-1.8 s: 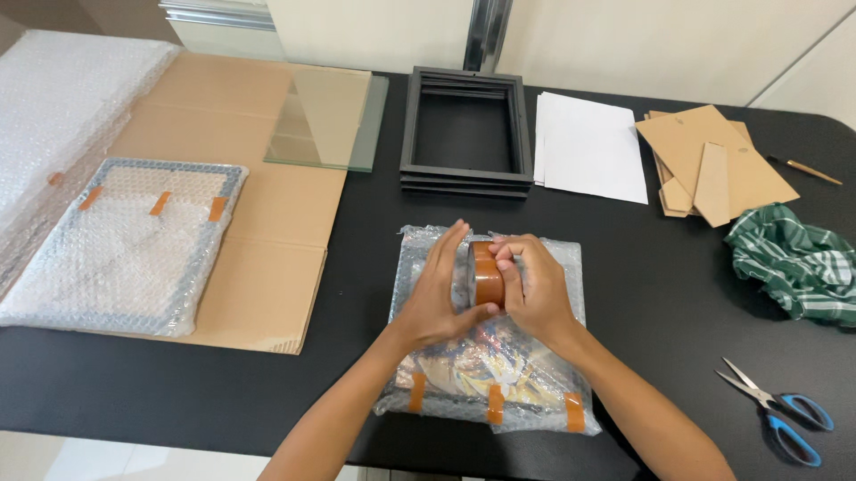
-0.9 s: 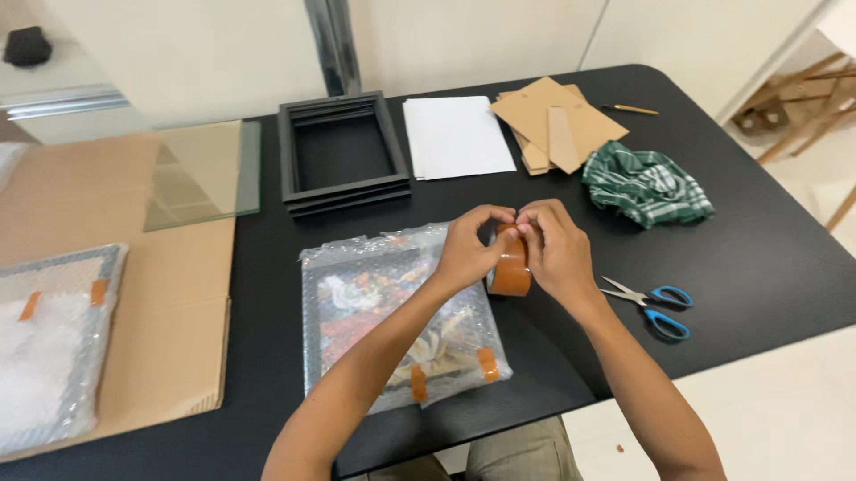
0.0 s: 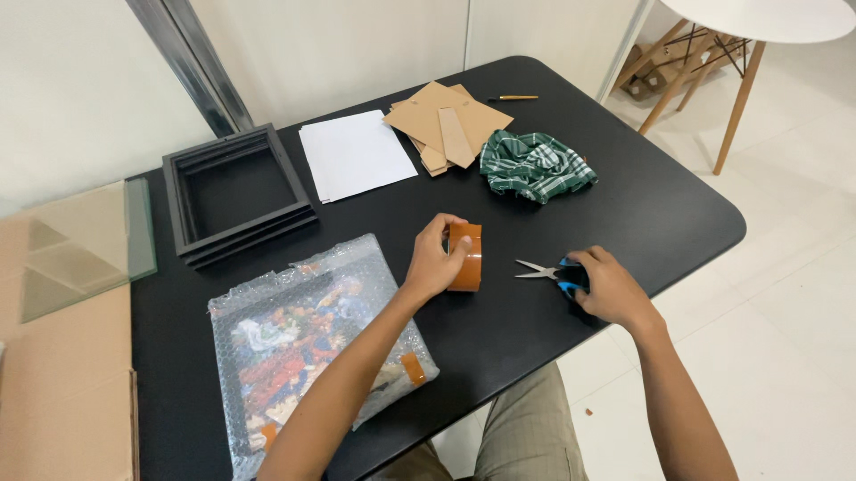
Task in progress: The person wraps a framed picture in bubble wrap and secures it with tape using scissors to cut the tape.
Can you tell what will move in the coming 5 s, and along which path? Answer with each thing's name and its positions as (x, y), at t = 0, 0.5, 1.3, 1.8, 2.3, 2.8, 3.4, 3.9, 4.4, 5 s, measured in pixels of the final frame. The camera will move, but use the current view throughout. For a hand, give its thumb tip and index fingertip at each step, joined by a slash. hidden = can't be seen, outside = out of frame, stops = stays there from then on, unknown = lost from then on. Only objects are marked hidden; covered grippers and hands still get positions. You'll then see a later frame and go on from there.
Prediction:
blue-handled scissors: (555, 274) (537, 242) (497, 238) (500, 240) (502, 241) (499, 239) (504, 239) (515, 228) (529, 242) (537, 245)
short brown tape strip: hidden hidden hidden hidden hidden hidden hidden (460, 225) (460, 224) (400, 218)
left hand: (467, 239)/(463, 227) (476, 261)/(461, 229) (474, 265)/(461, 232) (474, 266)/(463, 231) (475, 267)/(463, 232) (474, 267)/(463, 232) (476, 267)/(464, 232) (472, 271)/(455, 229) (472, 279)/(455, 228) (420, 257)/(392, 219)
right hand: (578, 294)/(569, 259) (555, 266)/(544, 245) (515, 247)/(503, 242) (517, 247)/(506, 244) (519, 249)/(507, 245) (518, 246)/(507, 243) (522, 245)/(512, 244) (530, 243)/(517, 227) (543, 254)/(543, 241) (453, 270)/(459, 250)

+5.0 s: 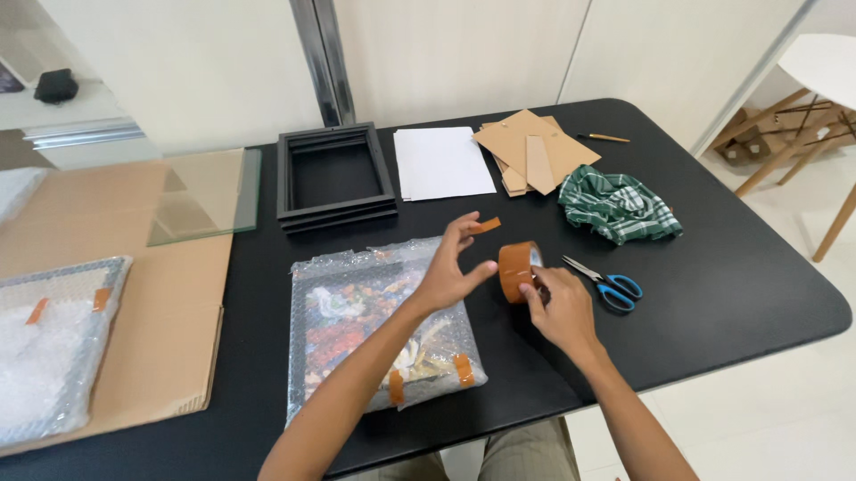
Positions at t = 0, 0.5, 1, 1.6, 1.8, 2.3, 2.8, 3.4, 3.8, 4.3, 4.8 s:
brown packing tape roll: (519, 271) (515, 263) (542, 262) stops
bubble-wrapped colorful framed picture: (381, 326) (381, 326) (381, 326) (391, 326) (392, 323) (389, 319) (377, 327) (372, 340) (383, 353) (376, 337) (378, 292)
short brown tape strip: (487, 226) (427, 242) (445, 213) (459, 206) (465, 204) (464, 206) (473, 195) (446, 215) (383, 217) (392, 227) (442, 286)
left hand: (498, 266)/(479, 226) (411, 265)/(423, 241) (390, 245)/(383, 218) (430, 255)/(429, 245) (429, 254)/(430, 250) (418, 239)/(413, 230) (377, 254)/(368, 251) (297, 312)/(305, 308) (286, 344)/(264, 364) (376, 392)/(368, 355) (407, 346)/(402, 333)
right hand: (521, 288)/(530, 270) (487, 261)/(500, 239) (444, 224)/(453, 214) (444, 250)/(463, 213) (444, 246)/(471, 208) (436, 261)/(465, 210) (445, 245)/(479, 200) (405, 269)/(445, 225) (367, 251)/(385, 219) (399, 286)/(395, 233) (457, 352)/(447, 293)

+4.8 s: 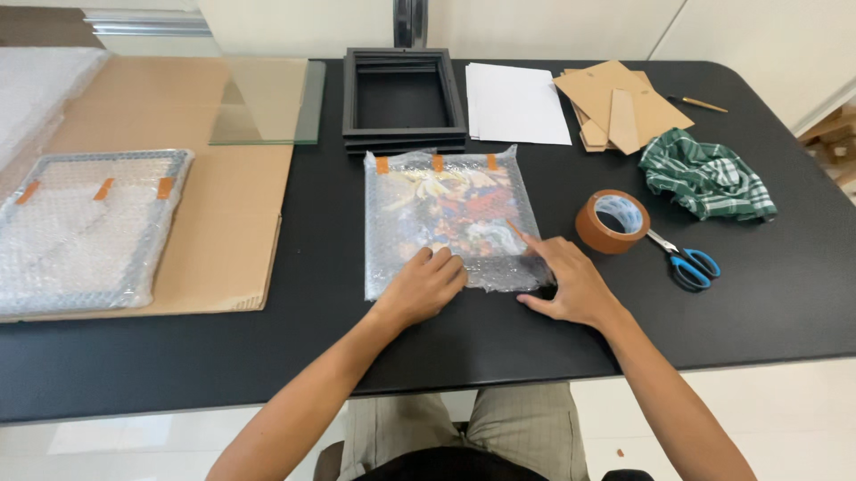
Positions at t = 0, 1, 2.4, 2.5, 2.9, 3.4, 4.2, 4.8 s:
short brown tape strip: (515, 228) (473, 249) (472, 253) (462, 252) (449, 249) (454, 245) (461, 248) (464, 252)
left hand: (465, 286)/(460, 272) (463, 283)/(459, 284) (453, 266)/(456, 267) (452, 266)/(456, 265) (455, 266)/(459, 266) (448, 264)/(451, 256) (471, 269)/(451, 271) (467, 272)/(459, 265)
right hand: (519, 299)/(520, 236) (486, 273)/(478, 255) (475, 260)/(489, 256) (471, 263)/(478, 258) (463, 266)/(469, 263) (467, 269)/(470, 260) (461, 262)/(463, 254) (457, 257)/(464, 246)

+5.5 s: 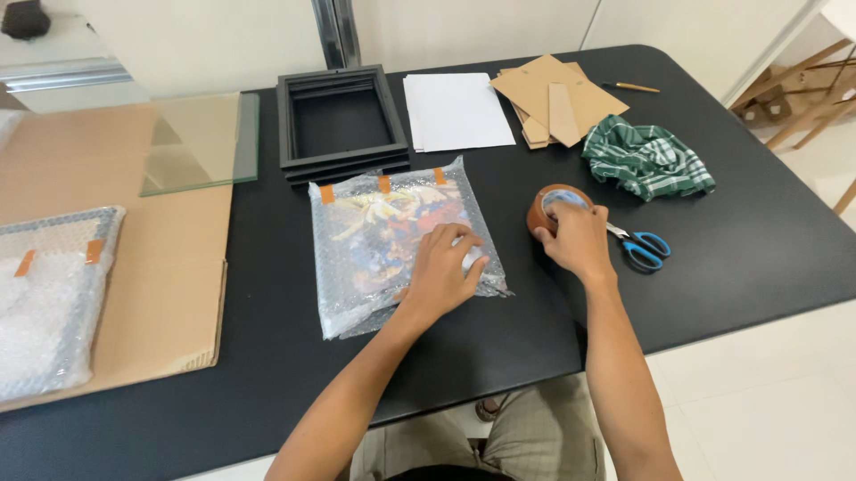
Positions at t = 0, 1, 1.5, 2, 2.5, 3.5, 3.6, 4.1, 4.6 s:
brown packing tape roll: (558, 211) (419, 192) (401, 193) (407, 200) (419, 219) (571, 245) (579, 246) (592, 243) (592, 243)
left hand: (486, 261)/(481, 247) (439, 218)/(432, 207) (426, 222)/(415, 214) (427, 222)/(419, 214) (437, 227)/(429, 228) (580, 231)/(573, 213) (589, 233)/(584, 214) (588, 208)/(595, 210) (591, 229)/(597, 212)
right hand: (539, 234)/(547, 219) (440, 197)/(441, 184) (430, 186)/(437, 190) (421, 199)/(419, 188) (425, 202)/(436, 204) (585, 210)/(587, 213) (592, 211)/(596, 213) (622, 206)/(642, 175) (648, 256)/(660, 247)

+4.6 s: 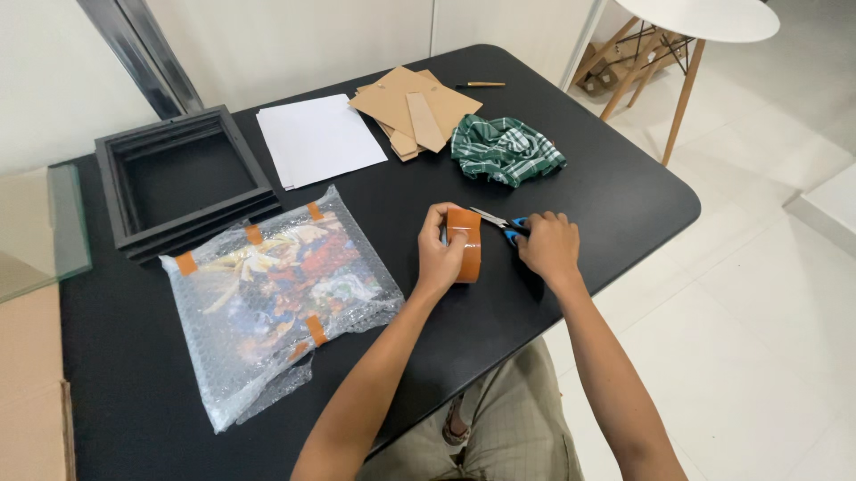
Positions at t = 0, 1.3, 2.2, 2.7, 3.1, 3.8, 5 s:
brown packing tape roll: (463, 246) (459, 246) (460, 248) (456, 251) (456, 253) (458, 258) (415, 227)
blue-handled scissors: (507, 226) (504, 226) (505, 225) (515, 226) (512, 242) stops
short brown tape strip: hidden hidden hidden (458, 208) (463, 216) (452, 220) (380, 193)
left hand: (461, 231)/(461, 214) (463, 239)/(460, 211) (466, 242)/(459, 214) (461, 239)/(454, 209) (462, 242)/(461, 213) (465, 238)/(452, 220) (386, 340)/(374, 299)
right hand: (521, 240)/(528, 229) (514, 235)/(505, 232) (522, 234)/(512, 230) (526, 240)/(527, 221) (483, 207)/(482, 185) (457, 218)/(455, 212) (391, 241)/(380, 192)

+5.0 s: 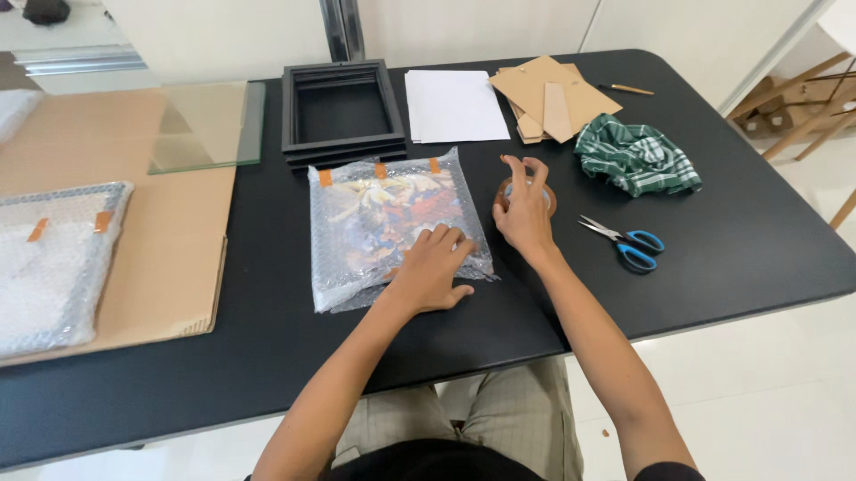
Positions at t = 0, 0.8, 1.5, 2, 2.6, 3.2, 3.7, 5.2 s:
short brown tape strip: (506, 159) (513, 205) (497, 219) (528, 207) (499, 212) (491, 226) (476, 247) (475, 249)
left hand: (469, 291)/(470, 252) (486, 265)/(485, 261) (494, 227)/(491, 226) (492, 251)/(485, 212) (478, 258)/(475, 259) (466, 254)/(466, 253) stops
right hand: (500, 207)/(506, 157) (513, 209)/(516, 202) (505, 228)/(504, 209) (524, 206)/(533, 189) (485, 254)/(530, 201) (500, 245)/(539, 183) (478, 255)/(501, 195) (473, 260)/(491, 199)

